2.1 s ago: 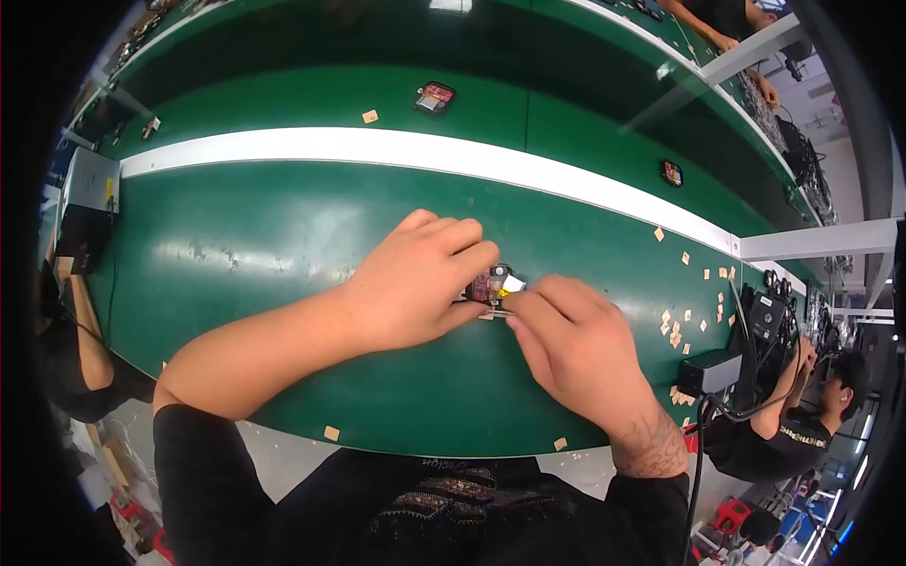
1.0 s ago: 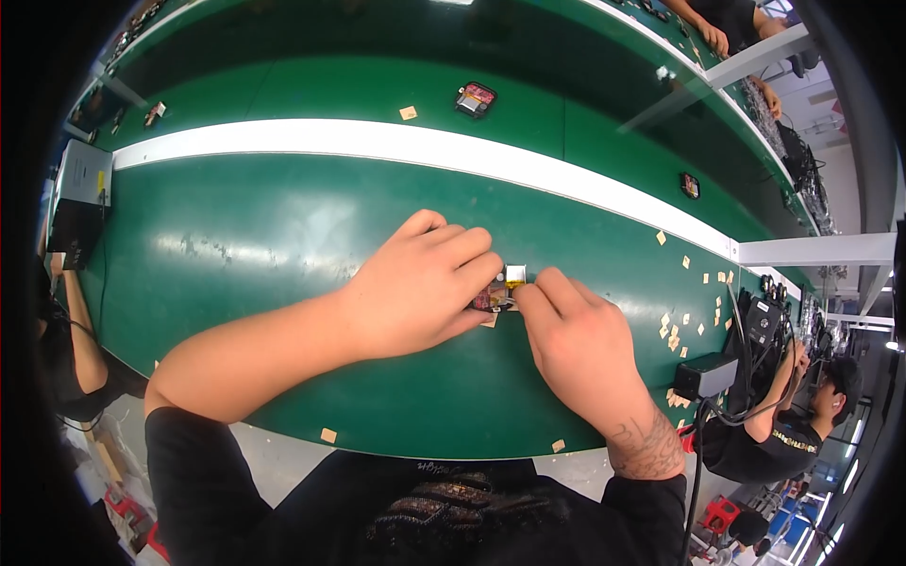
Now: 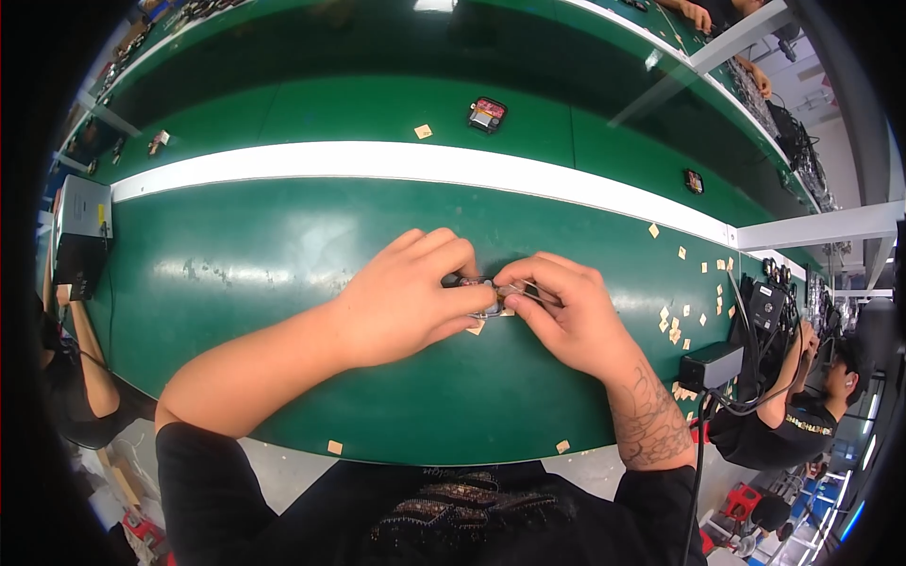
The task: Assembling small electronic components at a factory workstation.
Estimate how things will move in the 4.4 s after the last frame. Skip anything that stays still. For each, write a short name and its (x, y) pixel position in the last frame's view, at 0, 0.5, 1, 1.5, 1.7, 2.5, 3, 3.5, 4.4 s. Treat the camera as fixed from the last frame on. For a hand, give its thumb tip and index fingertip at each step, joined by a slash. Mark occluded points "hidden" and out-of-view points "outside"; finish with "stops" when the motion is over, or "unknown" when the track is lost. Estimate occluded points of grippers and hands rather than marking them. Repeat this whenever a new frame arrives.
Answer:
small black electronic module with battery: (488, 297) (486, 294) (485, 300) (479, 301) (472, 300) (475, 279) (423, 124) (340, 93) (340, 93)
small black electronic module with battery: (157, 143) (157, 143) (157, 143) (157, 143) (157, 143) (157, 143) (157, 143) (210, 127) (447, 302)
metal tweezers: (532, 294) (516, 304) (531, 301) (522, 301) (516, 295) (541, 288) (567, 270) (554, 275) (485, 297)
left hand: (468, 327)/(482, 306) (464, 321)/(473, 301) (468, 322)/(467, 296) (468, 324)/(471, 288) (465, 323)/(464, 285) (466, 292)/(471, 276) (411, 126)/(407, 110) (226, 129)/(210, 100) (456, 328)/(470, 246)
right hand: (513, 300)/(500, 281) (505, 309)/(493, 283) (500, 305)/(497, 281) (501, 303)/(492, 286) (494, 299)/(490, 284) (492, 292)/(495, 286) (519, 274)/(523, 254) (535, 261)/(533, 264) (499, 304)/(487, 290)

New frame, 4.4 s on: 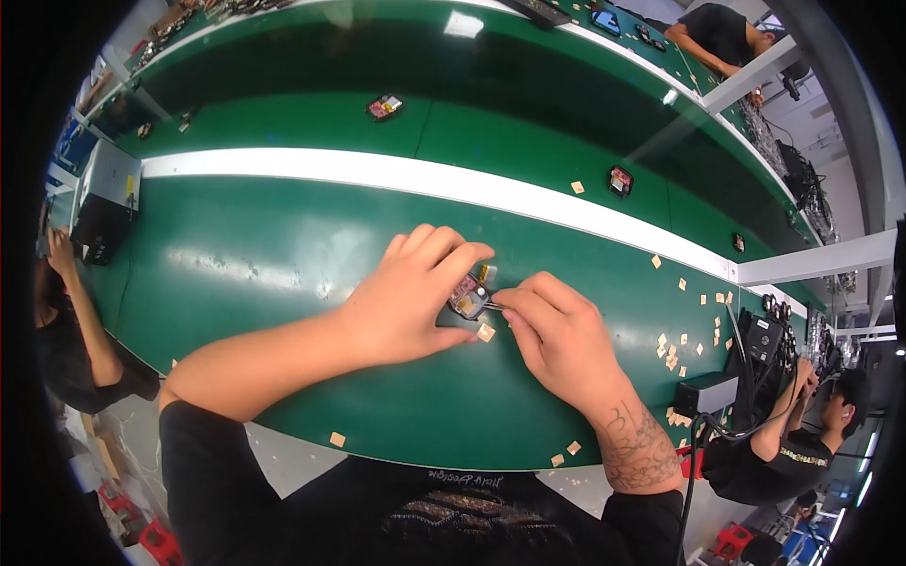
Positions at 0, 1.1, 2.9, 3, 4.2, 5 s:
small black electronic module with battery: (470, 294) (487, 319) (477, 311) (477, 312) (507, 313) (469, 161)
metal tweezers: (497, 306) (528, 307) (519, 322) (520, 321) (508, 320) (517, 292)
left hand: (467, 334)/(487, 259) (466, 344)/(504, 274) (469, 335)/(481, 300) (470, 334)/(482, 299) (460, 331)/(475, 308) (423, 173)/(444, 135)
right hand: (509, 314)/(499, 299) (509, 309)/(500, 287) (501, 320)/(490, 303) (500, 319)/(490, 303) (490, 325)/(490, 288) (499, 301)/(503, 284)

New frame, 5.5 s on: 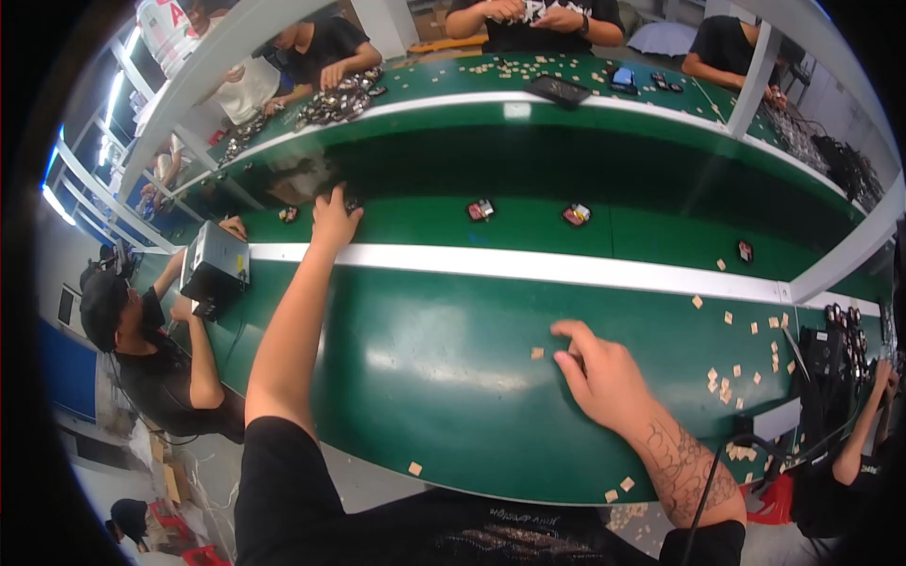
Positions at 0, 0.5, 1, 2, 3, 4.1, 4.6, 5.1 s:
small black electronic module with battery: (351, 207) (404, 245) (538, 341) (532, 340) (516, 348) (550, 351) (540, 349) (541, 355)
metal tweezers: (581, 350) (592, 350) (604, 349) (559, 364) (565, 365) hidden (557, 371) hidden
left hand: (361, 212)/(346, 182) (372, 203)/(372, 173) (533, 374)/(544, 345) (523, 377)/(552, 322) (536, 380)/(560, 332) (531, 383)/(563, 336) (526, 383)/(556, 333) (526, 383)/(558, 343)
right hand: (563, 353)/(554, 346) (563, 354)/(553, 345) (584, 339)/(574, 325) (570, 370)/(568, 360) (575, 380)/(571, 371) (574, 389)/(570, 377) (570, 383)/(568, 372) (567, 392)/(561, 375)

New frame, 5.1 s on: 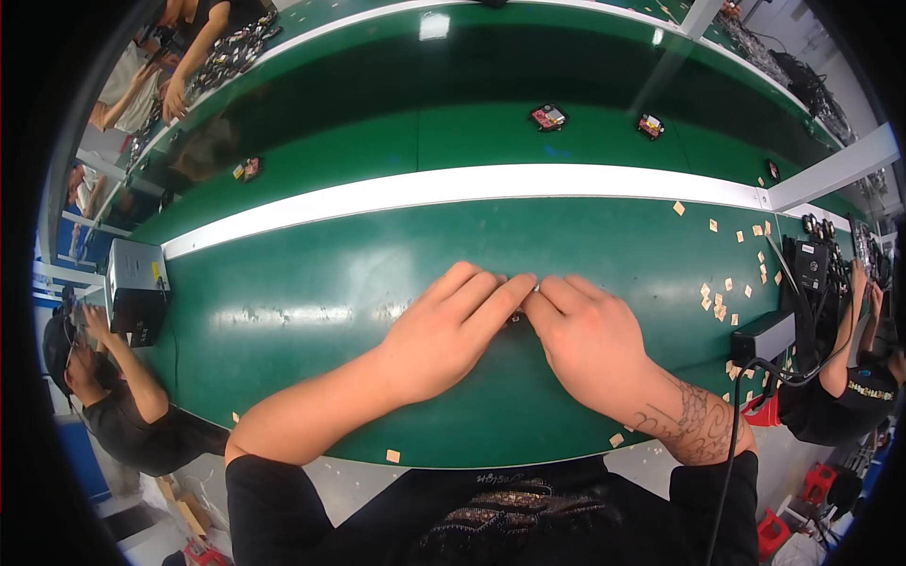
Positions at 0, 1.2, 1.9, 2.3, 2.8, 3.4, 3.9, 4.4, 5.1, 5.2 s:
small black electronic module with battery: (515, 306) (506, 299) (503, 304) (503, 307) (503, 313) (507, 323) (420, 121) (438, 120) stops
small black electronic module with battery: (249, 168) (249, 168) (249, 168) (249, 168) (249, 168) (249, 168) (249, 168) (345, 135) (509, 294) (505, 291)
metal tweezers: hidden (568, 288) (549, 302) (544, 305) (522, 304) (549, 299) hidden hidden (534, 251) (537, 253)
tan adhesive backing square: hidden (552, 276) hidden hidden (504, 303) (547, 283) (533, 257) (512, 276) hidden hidden
left hand: (495, 326)/(527, 275) (493, 329)/(508, 304) (492, 326)/(499, 301) (493, 330)/(501, 301) (494, 325)/(499, 298) (504, 309)/(509, 281) (397, 125)/(386, 110) (350, 144)/(347, 106) (504, 324)/(523, 266) (491, 329)/(512, 261)
right hand: (546, 330)/(535, 311) (543, 300)/(538, 282) (527, 304)/(521, 288) (523, 307)/(515, 292) (521, 301)/(512, 292) (525, 306)/(517, 283) (537, 277)/(531, 262) (540, 262)/(530, 253) (547, 268)/(527, 240) (552, 269)/(533, 243)

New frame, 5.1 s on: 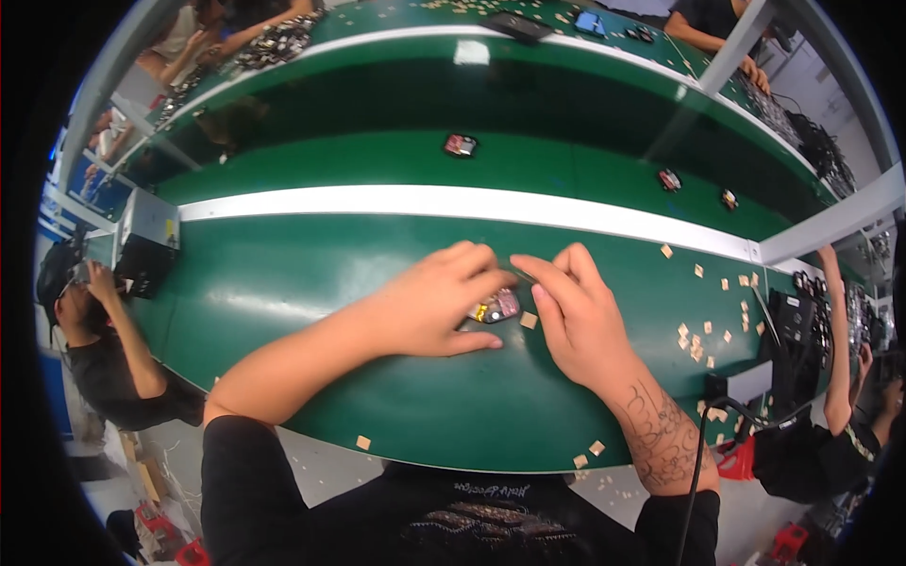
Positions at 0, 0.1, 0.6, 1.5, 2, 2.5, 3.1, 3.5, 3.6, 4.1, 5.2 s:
small black electronic module with battery: (495, 306) (490, 303) (477, 320) (491, 321) (493, 316) (495, 309) (499, 307) (493, 316) (492, 310) (488, 315) (487, 323)
metal tweezers: (525, 276) (528, 278) (502, 333) (529, 318) (544, 309) (543, 315) (543, 321) (549, 323) (547, 322) hidden (530, 334)
left hand: (488, 340)/(513, 288) (476, 343)/(505, 282) (454, 350)/(499, 295) (480, 343)/(504, 310) (479, 346)/(506, 302) (479, 338)/(502, 298) (480, 341)/(490, 325) (486, 344)/(497, 326) (487, 341)/(496, 323) (488, 343)/(493, 322) (493, 344)/(496, 313)
right hand: (535, 293)/(521, 265) (540, 294)/(526, 269) (514, 341)/(498, 326) (537, 350)/(530, 337) (541, 315)/(535, 309) (531, 324)/(533, 302) (524, 317)/(509, 299) (532, 328)/(524, 312) (528, 325)/(520, 308) (517, 331)/(513, 313) (520, 333)/(514, 321)

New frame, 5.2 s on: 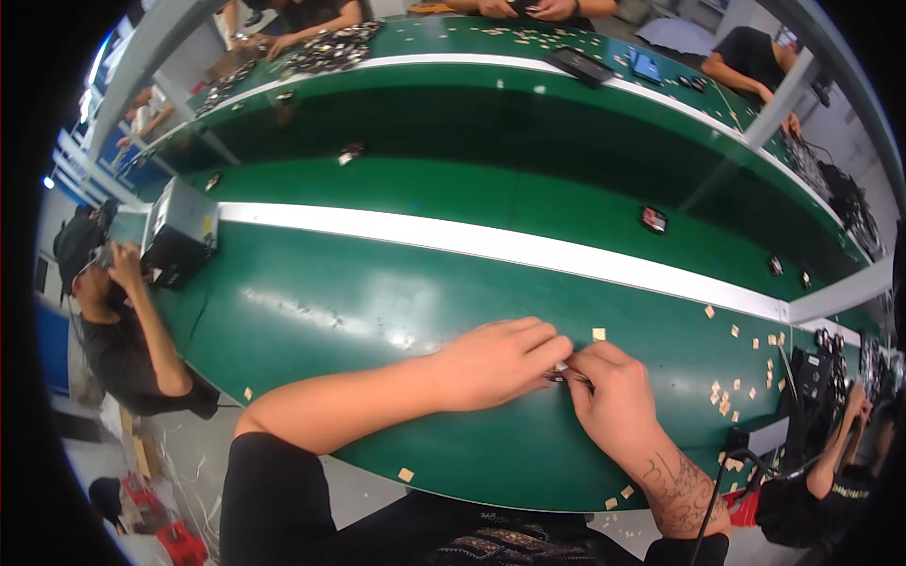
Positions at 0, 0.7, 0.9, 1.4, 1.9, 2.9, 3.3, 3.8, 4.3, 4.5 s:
small black electronic module with battery: (561, 372) (573, 414) (571, 398) (539, 193) (560, 196) stops
small black electronic module with battery: (353, 150) (353, 150) (353, 150) (353, 150) (384, 139) (526, 374) (543, 344) stops
metal tweezers: (580, 378) hidden hidden hidden hidden hidden hidden hidden (594, 337) (596, 334)
left hand: (545, 384)/(553, 355) (557, 367)/(567, 344) (571, 325)/(570, 303) (529, 181)/(521, 170) (394, 152)/(393, 132) (530, 370)/(560, 334) (522, 362)/(543, 327) (521, 366)/(543, 331) (523, 366)/(551, 335) (522, 364)/(545, 346)
right hand: (571, 376)/(567, 363) (571, 345)/(573, 335) (573, 315)/(571, 308) (603, 286)/(592, 282) (569, 312)/(555, 301) (583, 353)/(567, 341) (578, 362)/(565, 351) (574, 362)/(566, 351) (570, 344)/(567, 325) (572, 345)/(568, 329)

